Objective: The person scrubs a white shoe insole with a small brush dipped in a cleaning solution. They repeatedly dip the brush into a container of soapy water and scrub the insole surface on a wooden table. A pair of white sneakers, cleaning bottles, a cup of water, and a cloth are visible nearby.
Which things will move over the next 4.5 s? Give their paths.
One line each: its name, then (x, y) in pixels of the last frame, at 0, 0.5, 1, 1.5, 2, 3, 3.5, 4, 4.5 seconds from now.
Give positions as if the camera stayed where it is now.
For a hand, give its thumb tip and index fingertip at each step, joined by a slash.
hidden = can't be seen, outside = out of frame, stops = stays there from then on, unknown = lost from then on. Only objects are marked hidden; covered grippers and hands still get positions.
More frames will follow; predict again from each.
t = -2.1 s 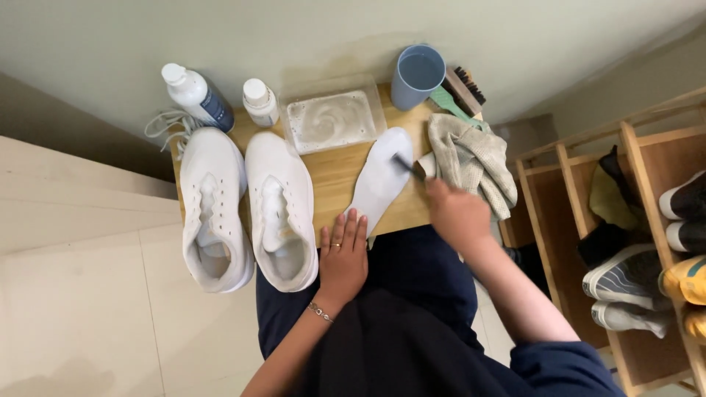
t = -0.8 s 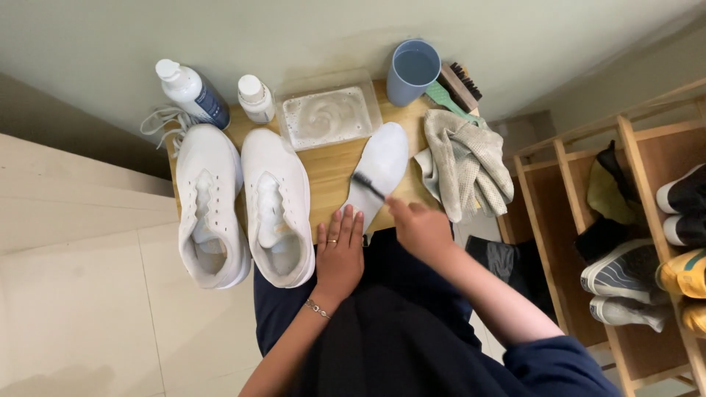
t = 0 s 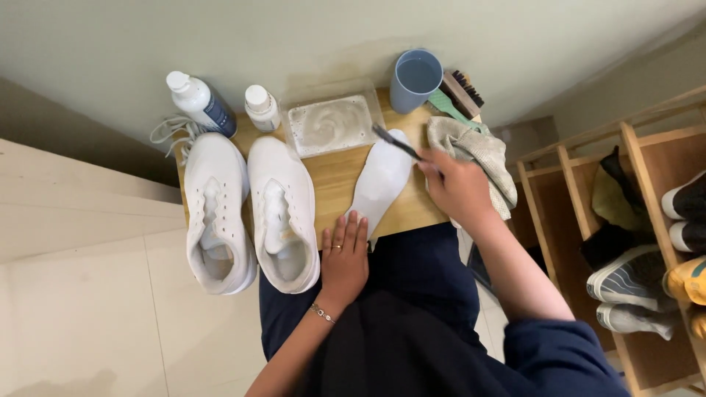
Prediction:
small black toothbrush: (406, 149) (350, 132) (334, 128) (327, 136) (334, 134) (412, 201) (400, 189) (380, 191) (394, 147)
left hand: (366, 244)/(366, 219) (361, 241)/(358, 219) (363, 241)/(358, 221) (363, 240)/(352, 219) stops
right hand: (422, 167)/(418, 156) (361, 143)/(358, 138) (346, 134)/(342, 127) (338, 139)/(334, 133) (359, 128)/(347, 125) (425, 217)/(423, 208) (413, 207)/(413, 201) (393, 210)/(387, 198) (406, 165)/(401, 153)

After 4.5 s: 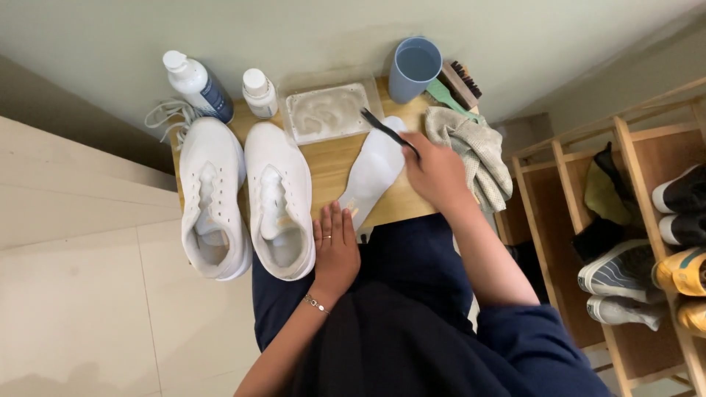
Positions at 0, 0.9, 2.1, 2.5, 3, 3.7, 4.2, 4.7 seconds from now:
small black toothbrush: (393, 135) (340, 135) (333, 123) (388, 166) (395, 190) (376, 199) (387, 185) (393, 174)
right hand: (405, 153)/(399, 141) (358, 139)/(351, 134) (357, 120)/(345, 117) (412, 176)/(397, 165) (410, 207)/(406, 195) (394, 215)/(384, 204) (407, 197)/(398, 191) (411, 186)/(404, 179)

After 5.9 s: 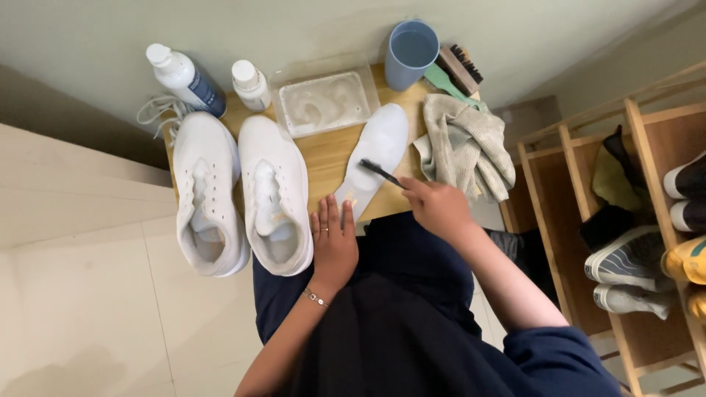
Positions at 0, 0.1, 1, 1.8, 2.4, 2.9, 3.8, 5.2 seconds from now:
small black toothbrush: (389, 178) (404, 170) (383, 180) (388, 202) (413, 165) (368, 91) (387, 158) (395, 175)
white shoe insole: (372, 163) (377, 163) (376, 156) (377, 153) (377, 151) (372, 158) (377, 152) (378, 151)
left hand: (351, 222)/(348, 202) (351, 223)/(352, 202) (357, 220)/(358, 198) (352, 220)/(357, 201) (352, 218)/(359, 200) (354, 215)/(356, 200) (361, 218)/(356, 201) (367, 220)/(354, 203)
right hand: (408, 193)/(402, 183) (422, 185)/(415, 174) (400, 193)/(394, 184) (405, 219)/(397, 211) (426, 185)/(421, 170) (380, 112)/(385, 107) (405, 164)/(398, 151) (413, 193)/(407, 186)

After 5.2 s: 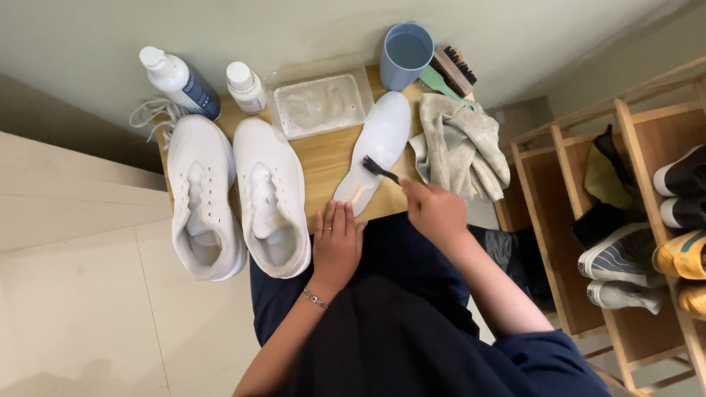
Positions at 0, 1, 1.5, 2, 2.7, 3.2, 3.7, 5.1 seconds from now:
small black toothbrush: (390, 176) (385, 170) (387, 168) (391, 179) (403, 153) (407, 147) (419, 150) (401, 168)
left hand: (364, 222)/(351, 205) (370, 229)/(356, 205) (374, 234)/(365, 204) (374, 235)/(366, 205) (374, 235)/(365, 205) (372, 235)/(366, 205) (371, 236)/(366, 206) (363, 239)/(354, 213)
right hand: (409, 194)/(403, 188) (401, 191)/(396, 183) (403, 190)/(397, 183) (406, 199)/(401, 192) (420, 168)/(417, 165) (423, 164)/(421, 160) (430, 172)/(431, 164) (414, 191)/(416, 187)

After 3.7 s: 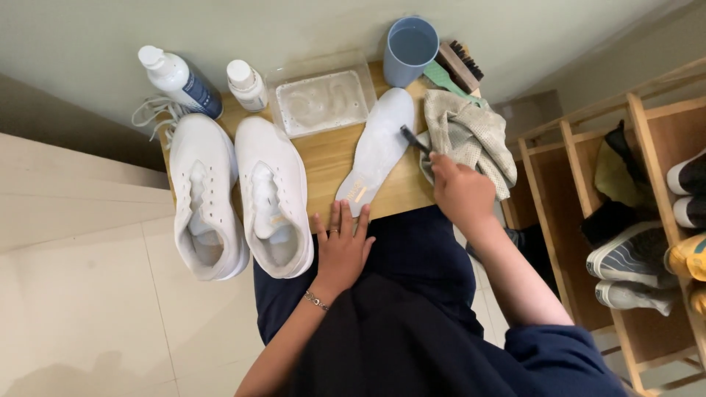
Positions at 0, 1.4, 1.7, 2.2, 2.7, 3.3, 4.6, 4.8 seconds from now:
small black toothbrush: (422, 149) (404, 167) (393, 185) (383, 181) (384, 195) (385, 214) (360, 211) (384, 175)
left hand: (374, 236)/(368, 206) (366, 238)/(356, 212) (366, 240)/(355, 215) stops
right hand: (434, 171)/(434, 163) (417, 190)/(419, 186) (412, 201)/(407, 197) (401, 197)/(397, 191) (397, 214)/(397, 210) (405, 231)/(403, 229) (380, 229)/(375, 224) (400, 195)/(397, 186)

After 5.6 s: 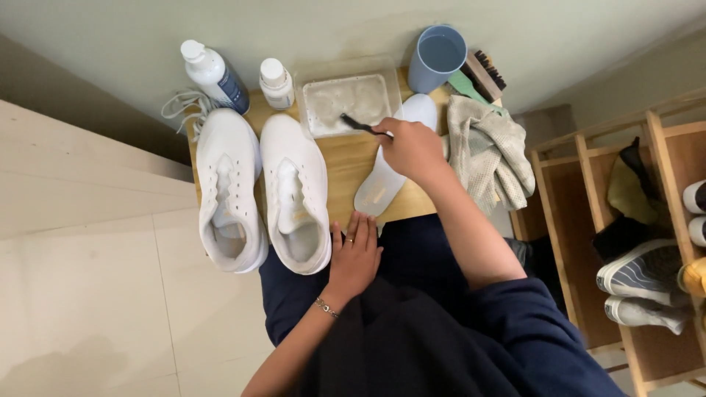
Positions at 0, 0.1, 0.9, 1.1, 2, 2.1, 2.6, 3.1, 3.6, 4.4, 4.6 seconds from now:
small black toothbrush: (371, 130) (357, 129) (369, 138) (395, 175) (389, 211) (395, 215) (411, 208) (420, 186) (422, 178) (397, 188) (378, 219)
white shoe insole: (387, 168) (386, 171) (391, 160) (396, 155) stops
right hand: (382, 139)/(378, 134) (368, 138)/(366, 134) (395, 145)/(386, 138) (418, 183)/(409, 175) (403, 229)/(399, 225) (413, 233)/(411, 228) (425, 224)/(427, 222) (435, 203)/(433, 197) (437, 199)/(433, 192) (413, 210)/(410, 204) (399, 236)/(392, 231)

